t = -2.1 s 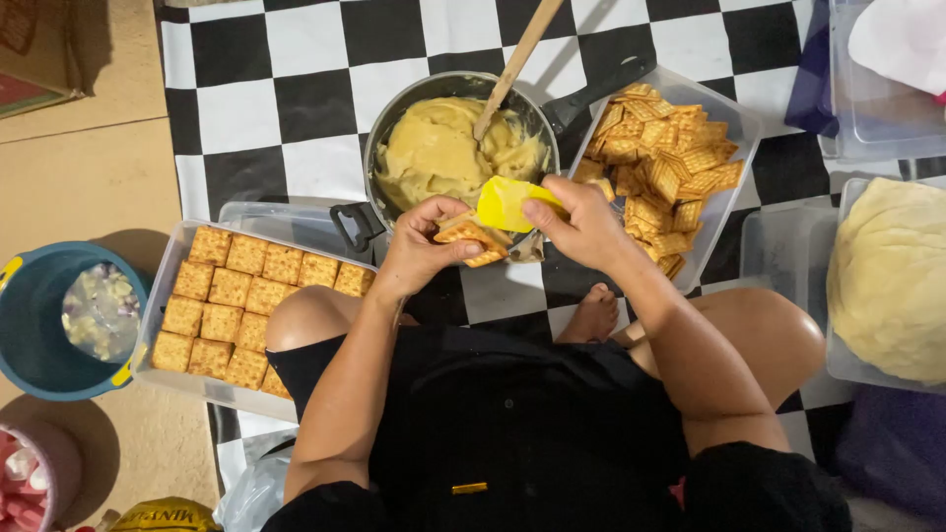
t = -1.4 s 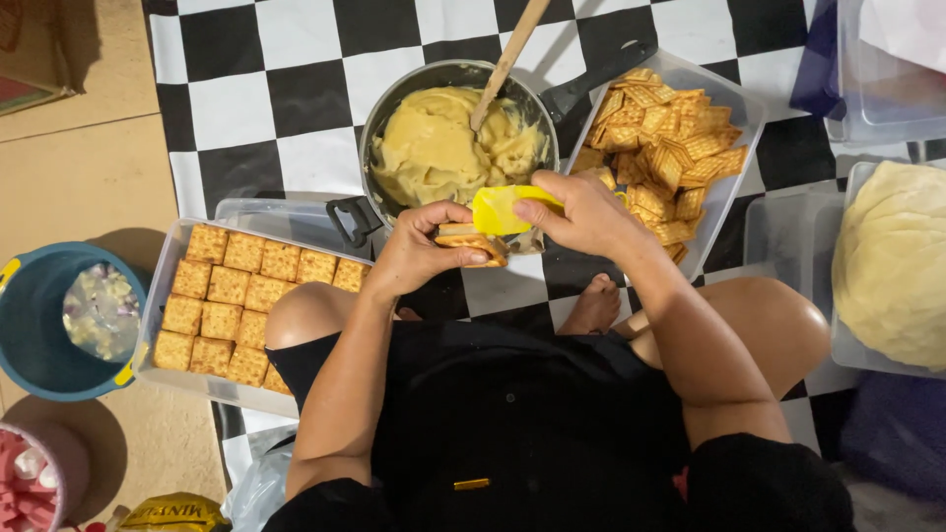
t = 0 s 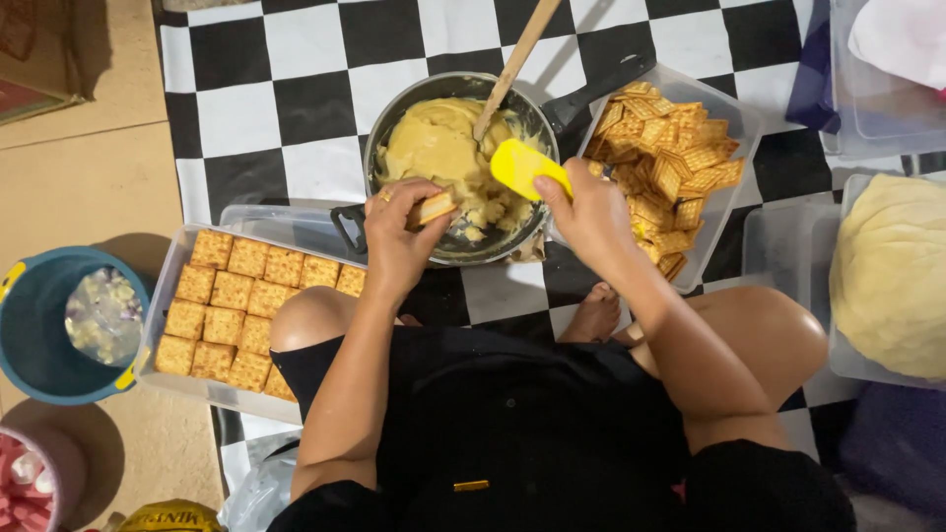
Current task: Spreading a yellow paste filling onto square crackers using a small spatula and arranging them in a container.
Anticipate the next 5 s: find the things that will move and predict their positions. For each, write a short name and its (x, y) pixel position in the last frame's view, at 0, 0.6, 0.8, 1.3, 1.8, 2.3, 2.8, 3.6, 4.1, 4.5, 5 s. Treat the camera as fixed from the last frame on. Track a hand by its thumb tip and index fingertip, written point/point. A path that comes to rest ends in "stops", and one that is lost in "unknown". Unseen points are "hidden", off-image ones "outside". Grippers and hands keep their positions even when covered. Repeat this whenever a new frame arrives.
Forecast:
yellow spatula: (535, 173) (515, 186) (493, 200) (495, 201) (497, 200) (531, 182) (532, 172) (483, 218) (493, 209) (517, 185) (549, 197)
left hand: (457, 214)/(440, 193) (459, 211)/(445, 194) (462, 210)/(446, 196) (465, 214)/(443, 197) (468, 216)/(443, 202) (456, 214)/(423, 199) (466, 219)/(441, 201) (461, 213)/(444, 201) (464, 215)/(448, 203) (465, 215)/(448, 206) (454, 217)/(415, 191)
right hand: (537, 182)/(566, 192) (519, 195)/(549, 201) (502, 208)/(533, 214) (504, 209)/(529, 216) (507, 209)/(533, 218) (537, 187)/(558, 196) (537, 181)/(561, 196) (492, 233)/(527, 235) (503, 219)/(538, 225) (523, 194)/(549, 204) (556, 199)/(572, 211)

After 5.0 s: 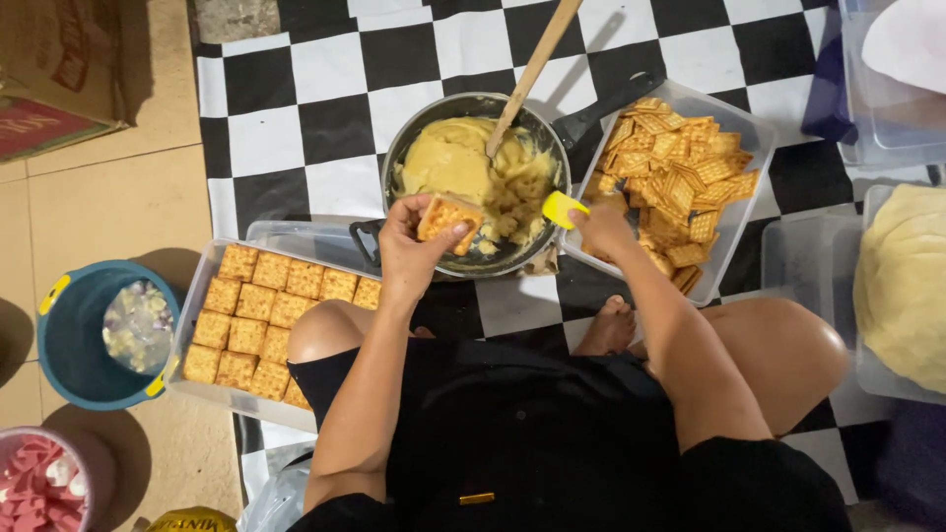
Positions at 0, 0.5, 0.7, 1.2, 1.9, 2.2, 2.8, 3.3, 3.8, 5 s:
yellow spatula: (566, 211) (511, 212) (501, 220) (564, 199) (531, 194) (503, 219) (515, 208) (512, 214) (547, 198) (498, 217)
filled square cracker sandwich: (449, 223) (458, 221) (460, 228) (454, 216) (452, 227) (453, 229) (456, 228) (458, 226) (469, 222) (452, 228)
left hand: (473, 228)/(436, 202) (476, 228)/(464, 207) (478, 232)/(468, 210) (462, 217)/(445, 198) (476, 227)/(459, 209) stops
right hand: (573, 214)/(589, 225) (519, 218)/(546, 223) (512, 225)/(541, 234) (572, 204)/(592, 211) (536, 197)/(561, 212) (511, 228)/(542, 233) (522, 217)/(552, 228) (521, 222)/(545, 236) (554, 204)/(576, 213) (505, 226)/(537, 228)

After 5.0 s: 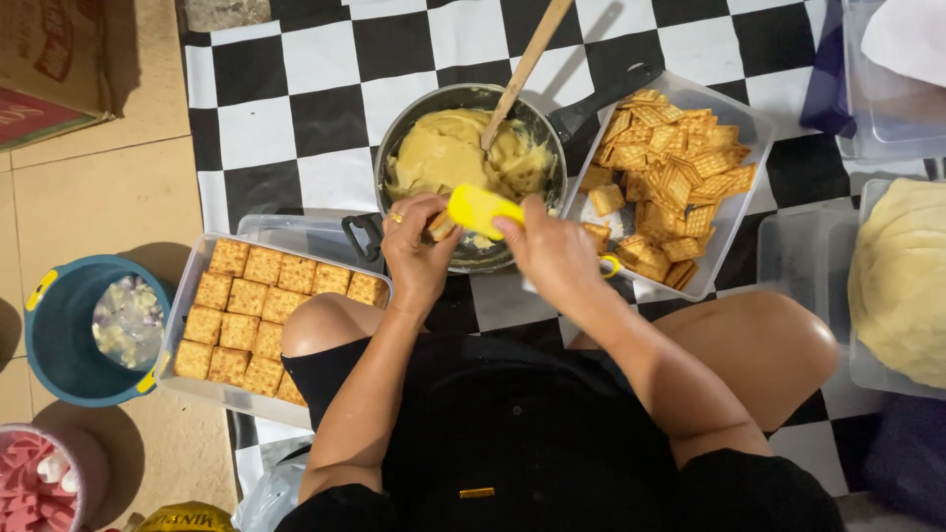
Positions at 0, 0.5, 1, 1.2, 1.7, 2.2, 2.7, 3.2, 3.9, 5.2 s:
yellow spatula: (489, 213) (565, 201) (509, 196) (495, 206) (555, 180) (517, 169) (501, 174) (495, 181) (570, 133) (535, 188)
filled square cracker sandwich: (442, 225) (444, 215) (444, 212) (443, 218) (417, 197) (418, 182) (441, 191) (443, 192) (372, 212) (328, 396)
left hand: (466, 222)/(450, 205) (459, 216)/(428, 191) (463, 222)/(445, 198) (465, 224)/(447, 199) (394, 190)/(410, 189) (393, 175)/(416, 178) (422, 185)/(431, 167) (423, 187)/(427, 166) (348, 215)/(354, 205) (316, 410)/(316, 419)
right hand: (496, 222)/(529, 224) (572, 204)/(590, 212) (514, 203)/(539, 208) (500, 212)/(529, 220) (566, 186)/(587, 198) (503, 200)/(519, 193) (513, 198)/(523, 199) (508, 204)/(522, 200) (586, 155)/(581, 154) (544, 202)/(557, 195)

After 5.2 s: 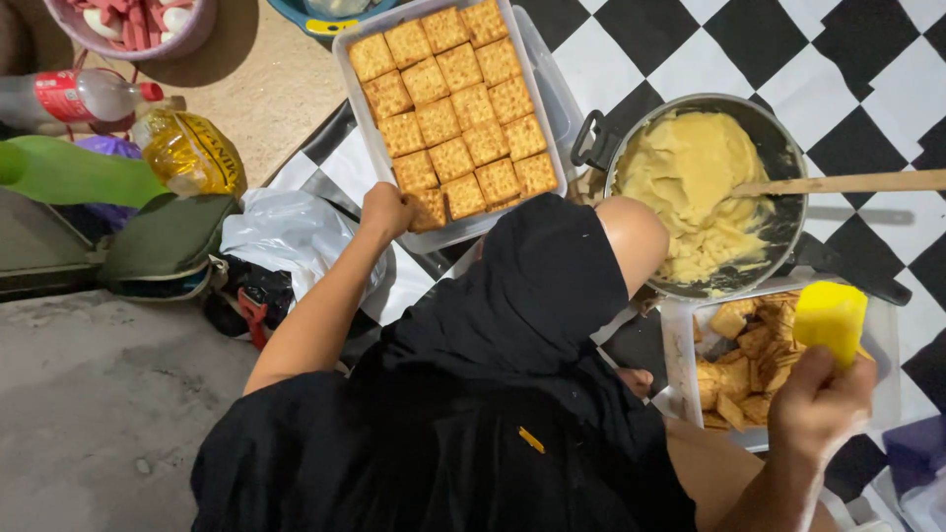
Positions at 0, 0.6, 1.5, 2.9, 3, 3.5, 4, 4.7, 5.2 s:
yellow spatula: (829, 328) (828, 348) (923, 427) outside outside outside (876, 369) (929, 360) (792, 254)
square cracker: hidden hidden hidden hidden hidden hidden hidden (889, 299) (713, 124)
left hand: (406, 208)/(396, 213) (424, 196)/(396, 167) (649, 270)/(631, 265) (810, 303)/(854, 314) (739, 301)/(753, 295) (661, 359)/(671, 337) (719, 354)/(745, 333) (825, 293)/(817, 244) (712, 124)/(709, 115)
right hand: (826, 348)/(830, 351) (833, 373)/(826, 392) (903, 453)/(893, 461) outside outside outside (846, 361)/(843, 382) (870, 330)/(900, 338) (798, 282)/(802, 282)

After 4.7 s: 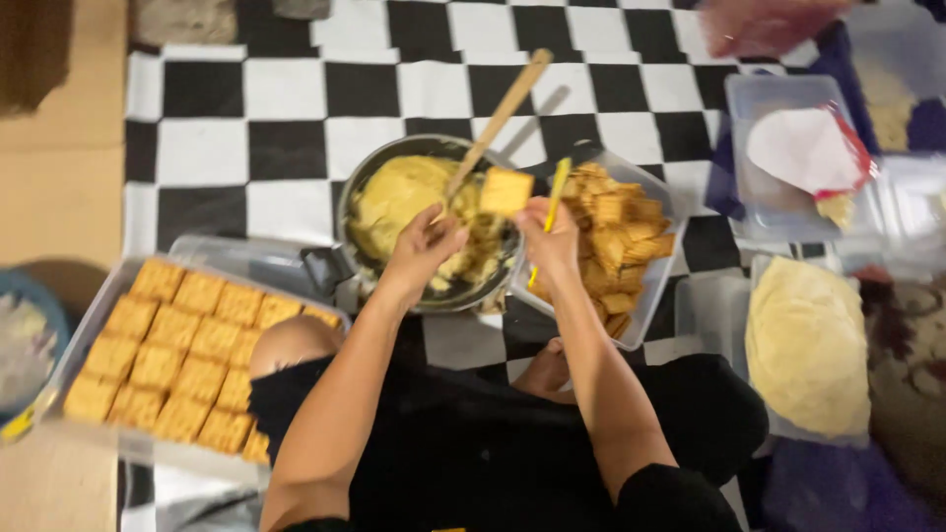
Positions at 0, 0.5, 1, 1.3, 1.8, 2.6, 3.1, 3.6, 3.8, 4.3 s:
yellow spatula: (556, 198) (452, 217) (430, 235) (418, 242) (393, 241) (400, 229) (403, 226) (385, 228) (391, 223) (399, 216)
square cracker: (506, 192) (295, 222) (256, 218) (266, 214) (277, 218) (395, 226) (388, 228) (381, 226) (375, 225) (370, 223)
left hand: (464, 235)/(439, 209) (292, 226)/(289, 220) (250, 219)/(244, 211) (259, 218)/(257, 210) (269, 221)/(260, 209) (356, 216)/(377, 214) (348, 217)/(371, 213) (340, 218)/(356, 209) (338, 220)/(354, 210) (326, 219)/(343, 210)
right hand: (520, 215)/(536, 202) (471, 228)/(476, 223) (450, 241)/(450, 238) (420, 248)/(433, 248) (399, 249)/(409, 261) (439, 249)/(425, 230) (441, 236)/(428, 229) (430, 230)/(413, 225) (436, 227)/(421, 223) (453, 222)/(430, 214)

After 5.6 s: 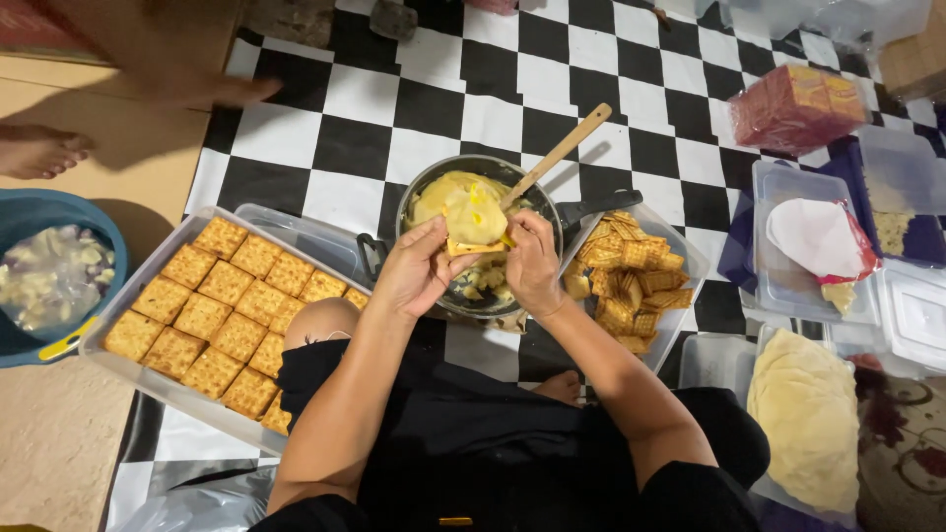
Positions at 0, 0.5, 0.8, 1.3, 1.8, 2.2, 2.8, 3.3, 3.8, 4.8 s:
yellow spatula: (488, 222) (501, 238) (518, 247) (570, 243) (510, 269) (534, 238) (502, 241) (511, 245) (555, 411) (507, 420)
square cracker: (476, 232) (477, 244) (482, 251) (456, 229) (483, 263) (469, 309) (518, 410) (518, 410) hidden hidden
left hand: (437, 229)/(453, 219) (444, 232)/(462, 227) (449, 239)/(468, 234) (424, 225)/(442, 217) (454, 250)/(470, 245) (445, 256)/(472, 244) (460, 233)/(440, 220) (508, 366)/(509, 361) (530, 386)/(529, 386) (497, 412)/(504, 377)
right hand: (513, 238)/(505, 224) (527, 249)/(517, 234) (548, 261)/(537, 247) (598, 262)/(590, 250) (520, 267)/(525, 274) (546, 248)/(547, 254) (516, 243)/(513, 250) (525, 267)/(528, 263) (569, 409)/(576, 412) (512, 423)/(521, 430)

